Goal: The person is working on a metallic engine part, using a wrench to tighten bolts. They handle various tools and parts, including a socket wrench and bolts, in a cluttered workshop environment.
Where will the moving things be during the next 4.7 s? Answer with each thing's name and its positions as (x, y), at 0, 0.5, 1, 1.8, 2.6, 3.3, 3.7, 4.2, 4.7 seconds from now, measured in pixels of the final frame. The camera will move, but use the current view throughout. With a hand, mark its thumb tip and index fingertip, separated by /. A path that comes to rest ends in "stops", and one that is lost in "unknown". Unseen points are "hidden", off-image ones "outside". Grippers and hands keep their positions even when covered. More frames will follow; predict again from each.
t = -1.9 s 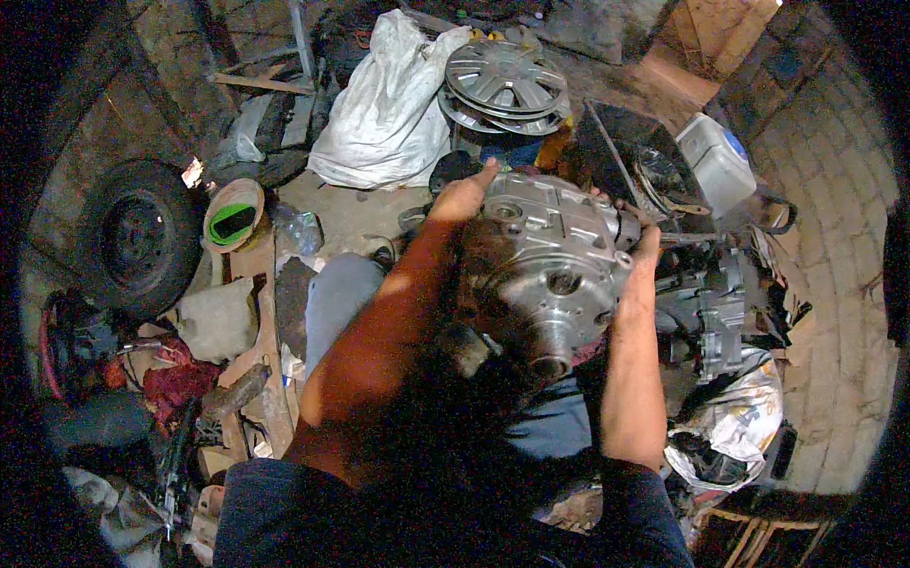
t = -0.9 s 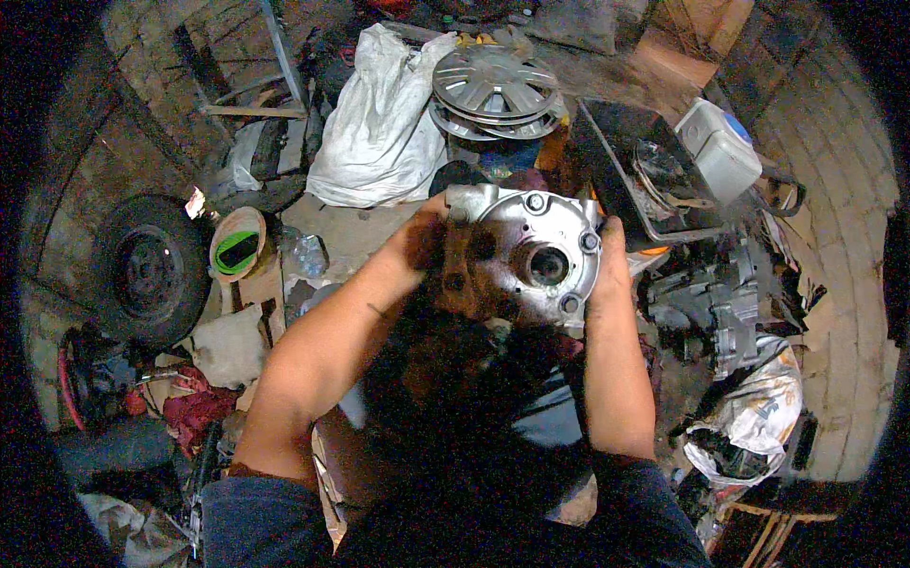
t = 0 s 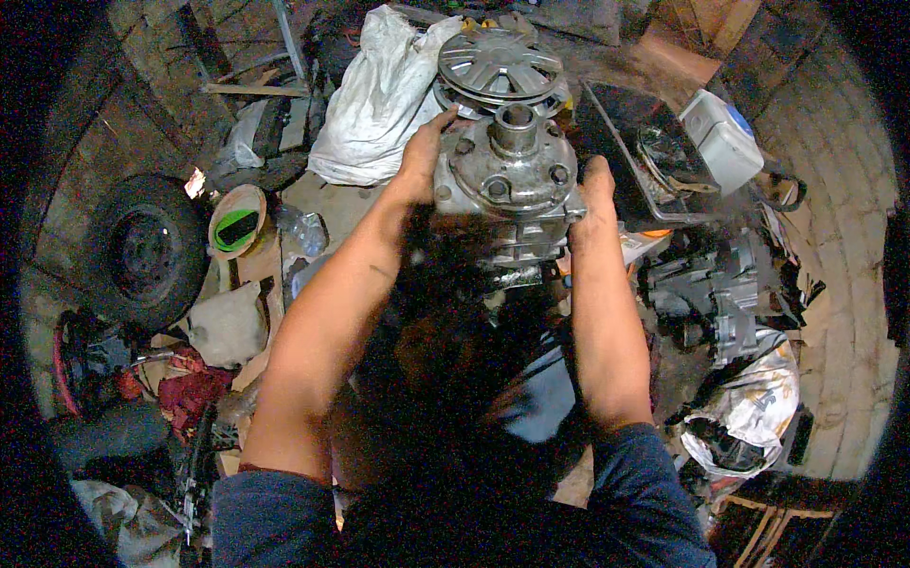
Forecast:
dark plastic bottle with blue cap: hidden (541, 299) (541, 299) (546, 289) (588, 297) (753, 263) (671, 212) (638, 141) (619, 152)
left hand: (453, 105)/(475, 126) (465, 105)/(476, 123) (391, 78)/(459, 97) (438, 155)/(490, 116) (481, 153)/(532, 109) (454, 8)/(518, 21) (471, 40)/(527, 63) (455, 47)/(521, 71) (437, 45)/(513, 73)
right hand: (593, 150)/(573, 148) (623, 145)/(612, 136) (662, 219)/(674, 204) (565, 281)/(574, 273) (596, 289)/(596, 285) (746, 272)/(769, 265) (686, 255)/(679, 192) (698, 187)/(702, 180) (717, 204)/(711, 189)

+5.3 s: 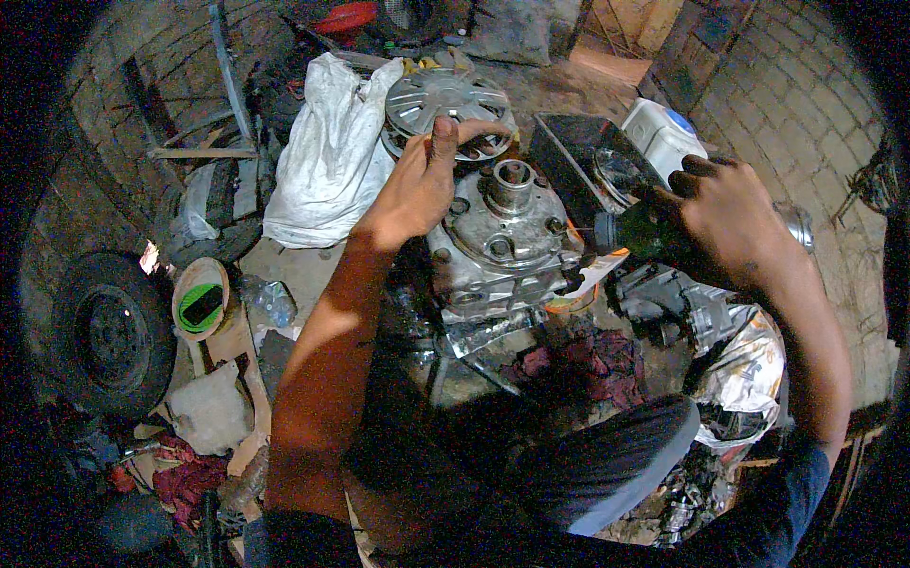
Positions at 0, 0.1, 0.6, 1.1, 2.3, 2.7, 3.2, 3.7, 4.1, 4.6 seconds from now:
dark plastic bottle with blue cap: (657, 231) (659, 226) (664, 227) (593, 306) (541, 334) (542, 335) (531, 336) (541, 339) stops
left hand: (444, 117)/(496, 134) (448, 116)/(498, 135) (474, 135)/(505, 149) (506, 175)/(504, 156) (545, 231)/(550, 223) (548, 158)/(547, 147) (534, 183)/(527, 167) (484, 176)/(480, 165) (481, 178)/(482, 166) (462, 212)/(464, 200)
right hand: (692, 222)/(694, 217) (697, 225)/(694, 206) (659, 257)/(682, 199) (579, 302)/(600, 295) (530, 333)/(543, 319) (532, 333)/(548, 321) (523, 337)/(537, 324) (535, 331)/(541, 324) (533, 333)/(542, 323) (534, 331)/(552, 316)

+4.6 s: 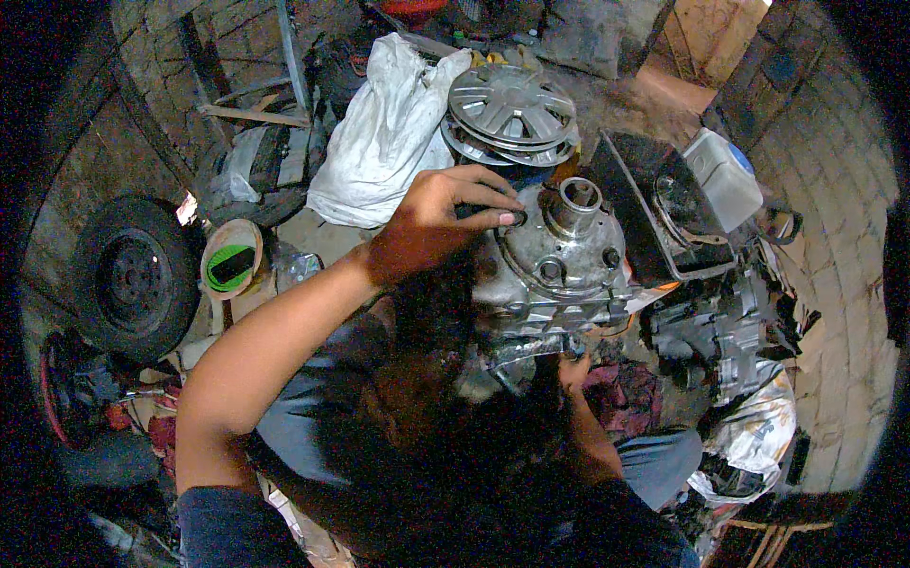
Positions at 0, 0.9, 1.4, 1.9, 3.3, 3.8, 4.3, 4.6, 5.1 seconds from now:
small thin metal wrench: hidden hidden hidden hidden (617, 337) (604, 332) (652, 284) (613, 286) (620, 297)
left hand: (510, 224)/(514, 212) (539, 282)/(553, 264) (538, 279)/(543, 258) (536, 275)/(542, 261) (578, 200)/(570, 163) (603, 220)/(592, 186) (596, 213)/(578, 176) (590, 215)/(588, 196) (594, 216)/(593, 196)
right hand: (557, 348)/(578, 336) (558, 351)/(575, 341) (554, 353)/(577, 339) (566, 341)/(573, 331) (610, 336)/(622, 333) (607, 343)/(612, 330) (655, 295)/(662, 276) (628, 302)/(626, 293) (622, 313)/(623, 300)

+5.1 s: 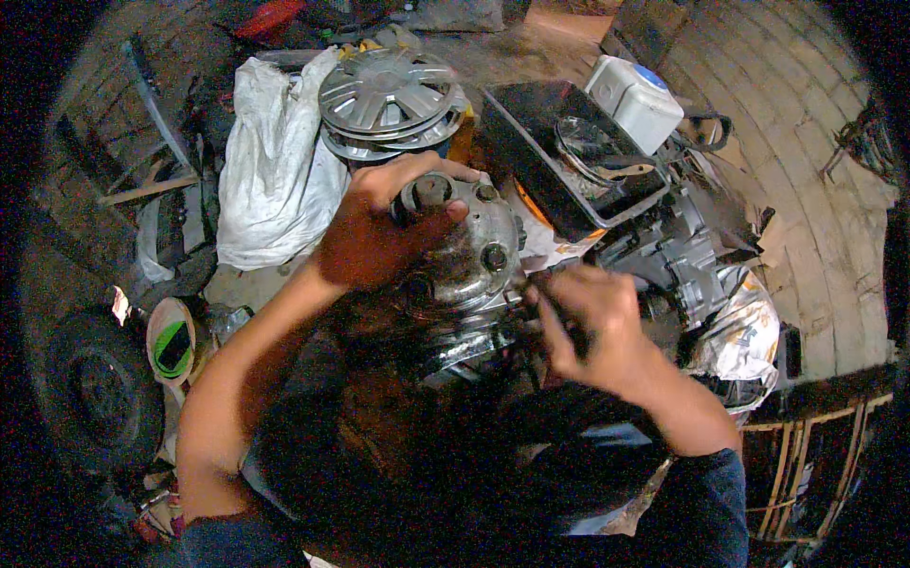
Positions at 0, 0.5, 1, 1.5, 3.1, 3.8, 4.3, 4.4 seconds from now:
small thin metal wrench: (532, 290) (533, 290) (548, 270) (545, 278) (536, 261) (541, 243) (532, 270) (538, 248)
right hand: (539, 306)/(536, 293) (548, 313)/(541, 292) (556, 299)/(555, 289) (556, 294)/(554, 290) (542, 275)/(543, 272) (544, 261)/(550, 261) (543, 277)/(555, 278) (540, 273)/(554, 272)

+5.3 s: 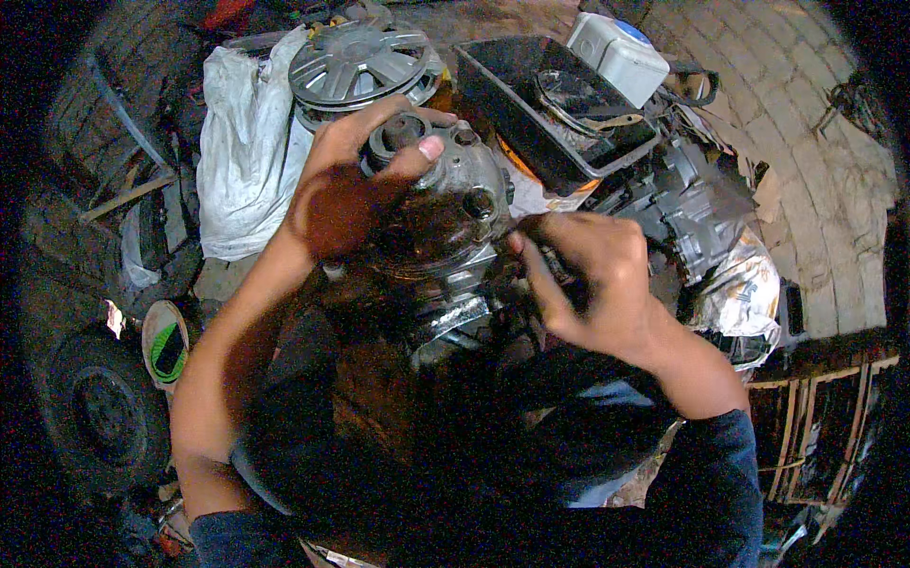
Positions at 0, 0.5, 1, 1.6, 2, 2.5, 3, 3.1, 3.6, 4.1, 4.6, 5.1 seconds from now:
metal gearbox housing: (435, 230) (433, 230) (432, 230) (431, 226) (431, 209) (431, 202) (429, 208) (429, 210) (429, 205) (429, 207) (421, 213) (422, 220)
small thin metal wrench: (518, 233) (532, 202) (532, 186) (551, 192) (532, 193) (519, 203) (516, 210) (520, 207) (540, 199) (514, 202) (520, 188) (510, 206)
left hand: (439, 145)/(440, 123) (435, 148)/(441, 126) (438, 148)/(441, 127) (448, 168)/(439, 133) (449, 179)/(442, 131) stops
right hand: (526, 241)/(538, 233) (538, 214)/(543, 218) (539, 207)/(547, 210) (569, 204)/(567, 183) (556, 214)/(533, 185) (548, 258)/(536, 215) (542, 256)/(527, 229) (554, 253)/(536, 222) (576, 207)/(565, 184) (556, 245)/(528, 199) (512, 201)/(512, 184) (528, 222)/(526, 209)

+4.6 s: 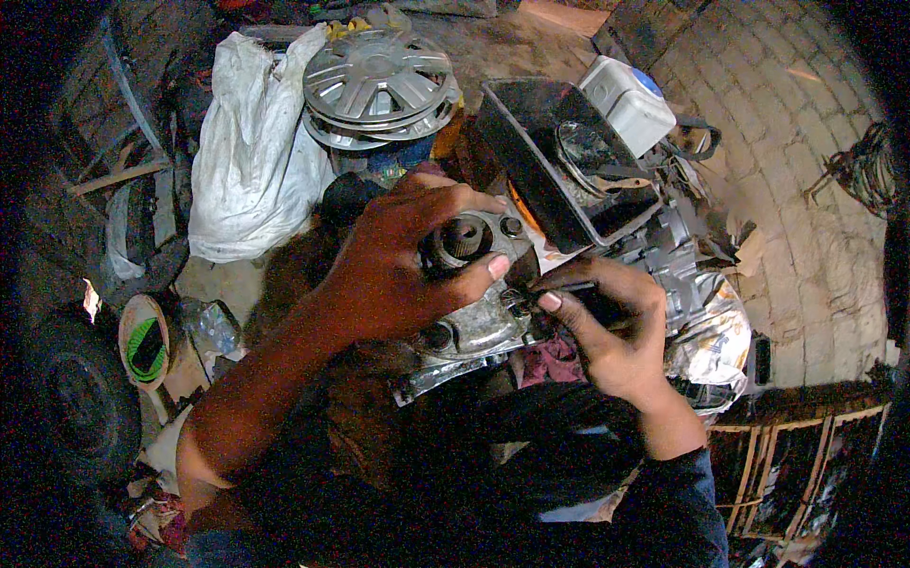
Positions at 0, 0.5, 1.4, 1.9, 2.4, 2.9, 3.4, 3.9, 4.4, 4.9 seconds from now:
metal gearbox housing: (462, 298) (460, 302) (457, 309) (464, 302) (470, 302) (468, 310) (449, 278) (423, 288) (447, 301) (460, 299)
dark plastic bottle with blue cap: hidden hidden hidden hidden hidden hidden (492, 308) (486, 301) (526, 311) (522, 312)
small thin metal wrench: (557, 288) (543, 300) (566, 282) (559, 290) (569, 277) (613, 307) hidden hidden hidden hidden
left hand: (491, 264)/(493, 214) (491, 266)/(485, 212) (493, 268)/(491, 216) (490, 260)/(494, 209) (494, 256)/(497, 211) (490, 235)/(490, 202) (440, 212)/(416, 193) (363, 205)/(370, 156) (442, 219)/(414, 191) (465, 232)/(445, 214)
right hand: (548, 300)/(551, 284) (556, 316)/(558, 307) (549, 289)/(560, 307) (560, 299)/(566, 286) (562, 291)/(566, 282) (605, 310)/(615, 299) (547, 336)/(558, 329) (483, 307)/(497, 285) (528, 301)/(539, 299) (521, 312)/(543, 300)

